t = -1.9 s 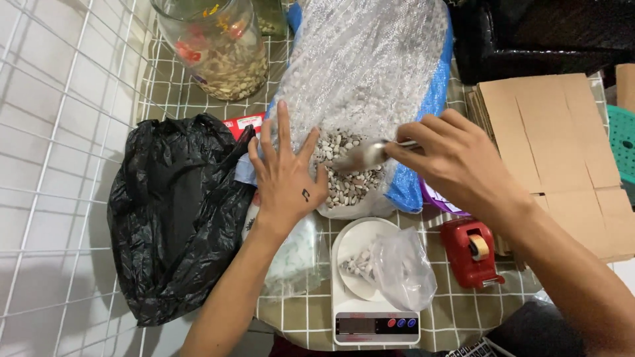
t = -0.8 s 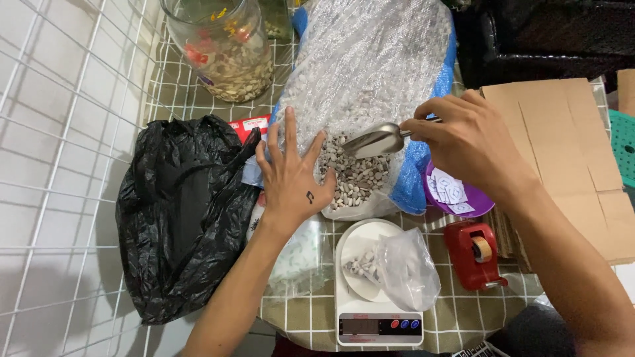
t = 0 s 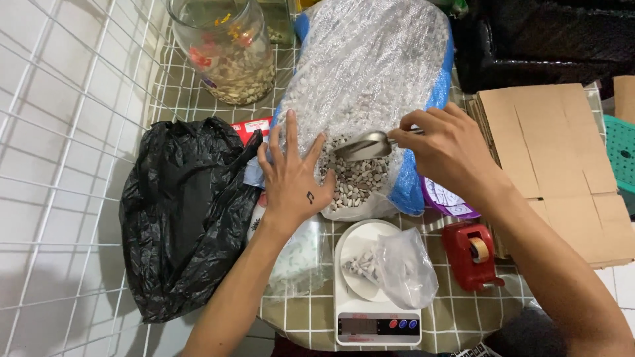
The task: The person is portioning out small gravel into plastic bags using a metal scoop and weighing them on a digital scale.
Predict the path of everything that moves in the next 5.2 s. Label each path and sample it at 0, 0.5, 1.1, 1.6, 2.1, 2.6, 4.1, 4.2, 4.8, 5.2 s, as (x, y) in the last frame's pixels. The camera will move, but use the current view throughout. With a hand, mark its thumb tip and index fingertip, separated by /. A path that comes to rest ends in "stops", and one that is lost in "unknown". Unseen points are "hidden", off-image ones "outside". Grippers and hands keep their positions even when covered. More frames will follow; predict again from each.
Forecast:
metal scoop: (370, 147) (370, 145) (425, 162) (485, 272) (439, 192) (395, 156) (372, 168) (373, 166) (371, 161) (376, 158)
left hand: (330, 176)/(324, 140) (331, 175)/(324, 140) (334, 167)/(329, 143) (332, 162)/(325, 151) (318, 155)/(316, 150) (315, 155)/(314, 152) (324, 187)/(330, 188) (324, 187)/(329, 185) (324, 181)/(330, 185) (323, 182)/(330, 184)
right hand: (407, 137)/(395, 143) (405, 139)/(395, 130) (470, 171)/(463, 152) (561, 296)/(550, 287) (482, 221)/(483, 201) (426, 176)/(433, 160) (410, 161)/(400, 158) (415, 159)/(402, 157) (402, 161)/(396, 155) (410, 159)/(405, 151)

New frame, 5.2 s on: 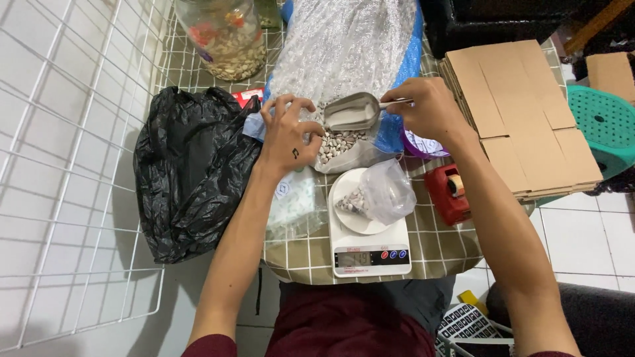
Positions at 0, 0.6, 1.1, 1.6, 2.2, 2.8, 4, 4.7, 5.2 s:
metal scoop: (358, 111) (353, 117) (354, 114) (386, 106) (471, 167) (459, 116) (368, 116) (359, 113) (353, 121)
left hand: (313, 136)/(319, 138) (312, 137)/(320, 138) (308, 132)/(317, 129) (290, 114)/(303, 116) (295, 116)/(305, 117) (293, 114)/(304, 117) (320, 142)/(323, 146) (319, 144)/(325, 138) (318, 142)/(321, 143)
right hand: (388, 109)/(383, 101) (379, 113)/(375, 106) (381, 115)/(379, 105) (416, 112)/(417, 101) (526, 170)/(522, 154) (504, 134)/(507, 118) (401, 108)/(394, 104) (405, 101)/(383, 109) (385, 109)/(373, 109)

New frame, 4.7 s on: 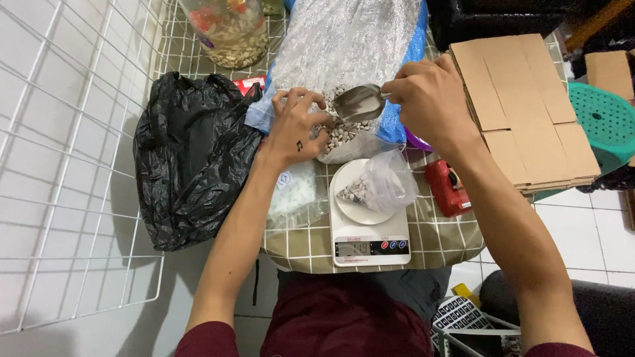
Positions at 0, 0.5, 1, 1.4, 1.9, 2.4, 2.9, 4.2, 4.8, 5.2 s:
metal scoop: (363, 102) (357, 110) (350, 106) (347, 103) (350, 110) (349, 111) (366, 108) (481, 127) (490, 133) (496, 128)
left hand: (322, 134)/(328, 128) (322, 131)/(324, 132) (309, 119)/(311, 125) (304, 120)/(306, 125) (307, 121)/(314, 128) (301, 114)/(307, 119) (302, 115)/(311, 120) (299, 102)/(307, 99) (305, 140)/(281, 162) (319, 193)/(302, 183)
right hand: (410, 91)/(387, 98) (389, 99)/(378, 98) (388, 98)/(372, 97) (378, 95)/(371, 99) (378, 112)/(372, 107) (376, 112)/(371, 103) (394, 112)/(393, 101) (522, 152)/(525, 132) (514, 170)/(504, 157) (489, 172)/(478, 179)

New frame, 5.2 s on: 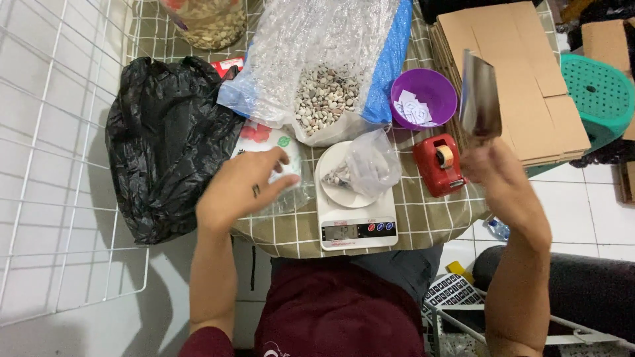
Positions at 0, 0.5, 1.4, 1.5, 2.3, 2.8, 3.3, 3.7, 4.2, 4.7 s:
metal scoop: (481, 103) (424, 98) (463, 107) (462, 108) (419, 135) (379, 154) (380, 143) (373, 147) stops
small clear plastic bag of gravel: (365, 165) (365, 159) (359, 159) (359, 159) (354, 163) stops
left hand: (300, 178)/(284, 168) (365, 190)/(346, 143) (279, 176)/(277, 171) (279, 176)/(276, 172) (353, 196)/(332, 153) (349, 196)/(330, 154) (350, 191)/(330, 156) stops
right hand: (475, 149)/(464, 157) (376, 165)/(409, 155) (489, 134)/(487, 159) (489, 134)/(489, 159) (469, 125)/(460, 119) (446, 129)/(416, 141) (432, 114)/(412, 117) (418, 120)/(400, 124) (415, 125)/(400, 125) (415, 130)/(405, 126)

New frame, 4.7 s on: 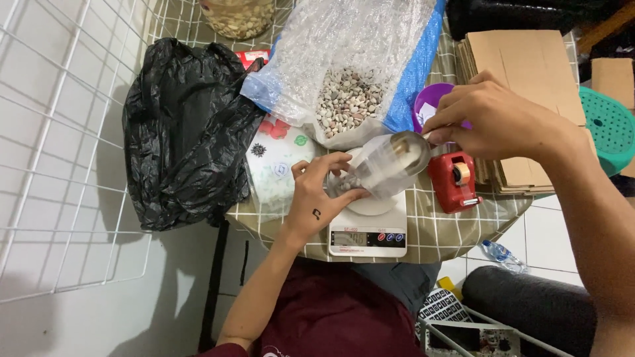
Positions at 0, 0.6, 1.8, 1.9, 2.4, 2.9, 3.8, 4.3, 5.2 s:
metal scoop: (400, 158) (408, 154) (526, 131) (517, 127) (404, 72) (372, 79) stops
small clear plastic bag of gravel: (370, 171) (375, 170) (382, 170) (382, 170) (382, 170) (382, 170) (382, 170) (382, 170) (410, 132)
left hand: (366, 196)/(348, 157) (366, 197)/(350, 157) (285, 176)/(282, 176) (286, 177)/(282, 176) (290, 178)/(286, 176) (310, 177)/(301, 173) (288, 162)/(303, 139) (246, 179)/(282, 147) (396, 117)/(395, 127)
right hand: (438, 144)/(428, 138) (445, 136)/(432, 132) (571, 129)/(563, 126) (559, 127)/(550, 118) (433, 73)/(439, 63) (410, 94)/(412, 69) (464, 208)/(448, 163) (495, 206)/(449, 164) (461, 114)/(454, 108)

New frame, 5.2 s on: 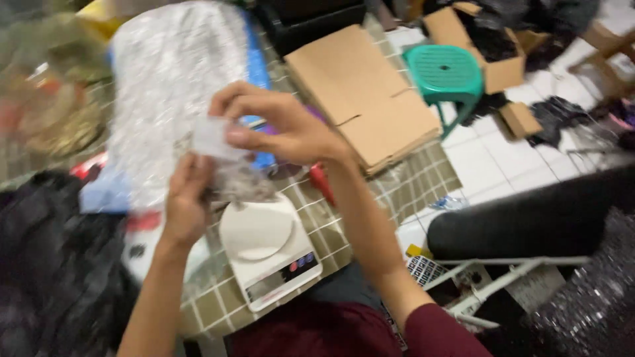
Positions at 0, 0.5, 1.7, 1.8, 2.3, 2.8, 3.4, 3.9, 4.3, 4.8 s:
small clear plastic bag of gravel: (230, 164) (215, 168) (217, 192) (215, 193) (194, 172) (187, 167) (206, 184) (210, 177) (210, 196) (201, 178)
left hand: (212, 157)/(219, 166) (209, 146)/(209, 141) (213, 173)/(216, 173) (215, 176)/(215, 177) (197, 162)/(195, 170) (191, 156)/(187, 158) (206, 177)/(199, 180) (210, 185)/(200, 193) (210, 197)/(198, 205) (194, 183)/(189, 194)
right hand: (228, 141)/(227, 136) (218, 150)/(230, 152) (185, 179)/(177, 152) (188, 170)/(186, 152) (193, 139)/(191, 111) (193, 149)/(197, 134) (194, 172)/(206, 144) (216, 119)/(236, 136) (194, 149)/(198, 142) (191, 110)/(208, 95)

